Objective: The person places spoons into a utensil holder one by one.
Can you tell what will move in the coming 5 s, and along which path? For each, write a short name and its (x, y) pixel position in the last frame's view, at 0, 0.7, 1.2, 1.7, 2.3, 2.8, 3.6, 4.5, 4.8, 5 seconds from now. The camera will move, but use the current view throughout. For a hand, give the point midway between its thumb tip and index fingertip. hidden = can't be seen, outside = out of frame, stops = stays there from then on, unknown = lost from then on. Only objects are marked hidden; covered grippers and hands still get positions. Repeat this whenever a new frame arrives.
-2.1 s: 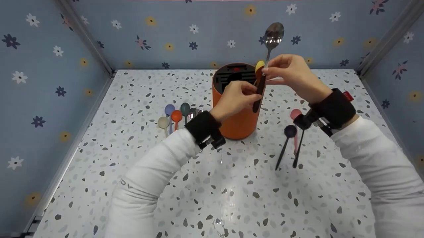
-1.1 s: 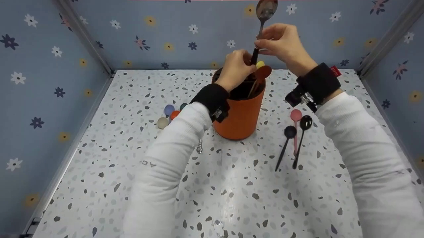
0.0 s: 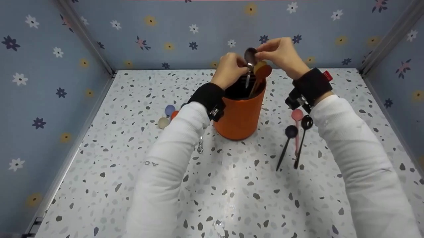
steel spoon with dark brown handle: (249, 71) (255, 62) stops
dark navy plastic spoon: (286, 146) (286, 146) (286, 146) (286, 146) (286, 146) (285, 148) (283, 147) (269, 148) (265, 147) (263, 146)
left hand: (243, 63) (236, 69) (255, 102) (257, 125) (255, 140) (254, 146) (257, 155) stops
right hand: (251, 51) (279, 62) (285, 86) (286, 112) (285, 133) (282, 140) (277, 138) (265, 136) (261, 138) (260, 137)

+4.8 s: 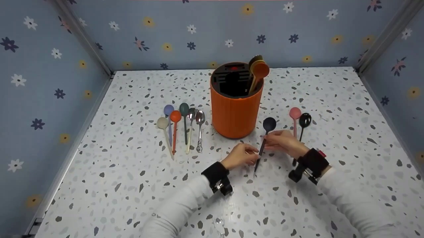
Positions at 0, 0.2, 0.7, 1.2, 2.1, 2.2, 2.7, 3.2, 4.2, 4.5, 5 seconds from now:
dark navy plastic spoon: (263, 144) (261, 143) (262, 139) (264, 124) (267, 78) (268, 72) (270, 54) (267, 60) (259, 77) stops
left hand: (254, 152) (254, 153) (253, 152) (254, 140) (253, 98) (253, 92) (257, 74) (254, 75) (248, 95) (243, 104) (234, 114)
right hand: (260, 136) (258, 135) (259, 130) (260, 116) (266, 70) (266, 64) (268, 47) (265, 51) (274, 84) (272, 91) (265, 105)

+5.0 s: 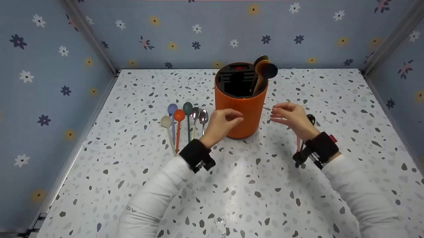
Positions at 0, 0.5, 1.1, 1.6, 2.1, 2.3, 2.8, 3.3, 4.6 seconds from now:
ornate all-steel spoon: (203, 128) (203, 128) (203, 128) (204, 128) (204, 131) (205, 132) (214, 132) (223, 131) hidden
left hand: (238, 114) (224, 118) (209, 120) (199, 124) (198, 126) (199, 128) (206, 129) (213, 128) (224, 104)
right hand: (269, 105) (260, 116) (253, 125) (252, 130) (253, 131) (254, 133) (251, 136) (243, 141) (233, 122)

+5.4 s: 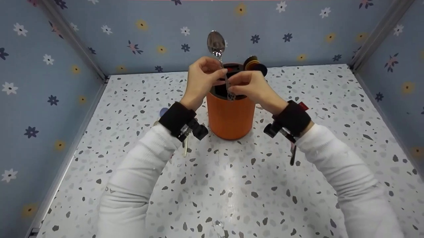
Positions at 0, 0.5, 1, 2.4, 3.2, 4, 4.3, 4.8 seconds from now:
steel spoon with cream handle: (185, 145) (185, 145) (185, 145) (185, 145) (185, 145) (191, 132) (195, 123) (191, 132)
left hand: (219, 65) (221, 61) (212, 67) (186, 105) (185, 120) unknown
right hand: (224, 83) (226, 79) (231, 83) (234, 117) (238, 128) (242, 136) (241, 138) (241, 140)

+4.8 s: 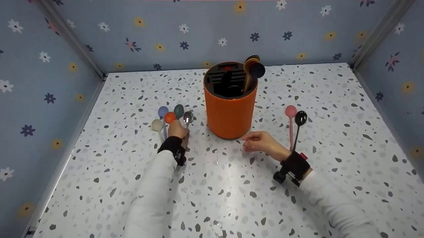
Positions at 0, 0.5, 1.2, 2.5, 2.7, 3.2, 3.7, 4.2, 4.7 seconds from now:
steel spoon with cream handle: (187, 133) (186, 135) (198, 138) (208, 124) (209, 119) (215, 104) (218, 80) (215, 53) (207, 52)
left hand: (181, 126) (182, 128) (195, 130) (202, 113) (205, 109) (210, 94) (213, 71) (211, 44) (203, 43)
right hand: (239, 139) (239, 140) (236, 141) (213, 137) (212, 133) (216, 119) (217, 99) (213, 72) (208, 69)

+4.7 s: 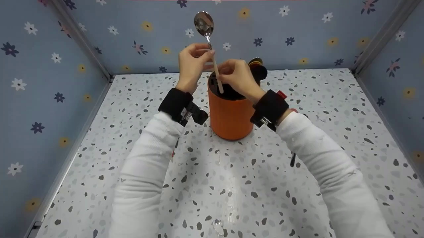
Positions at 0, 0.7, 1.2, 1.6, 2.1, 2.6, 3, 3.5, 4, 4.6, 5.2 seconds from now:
steel spoon with cream handle: (213, 54) (214, 64) (219, 87) stops
left hand: (208, 46) (209, 55) (199, 66) (191, 75) (183, 88) (175, 101) (169, 112) (160, 121) (159, 128) (161, 131) (164, 129)
right hand: (212, 71) (215, 73) (218, 75) (220, 82) (223, 100) (225, 115) (230, 123) (235, 133) (234, 137) stops

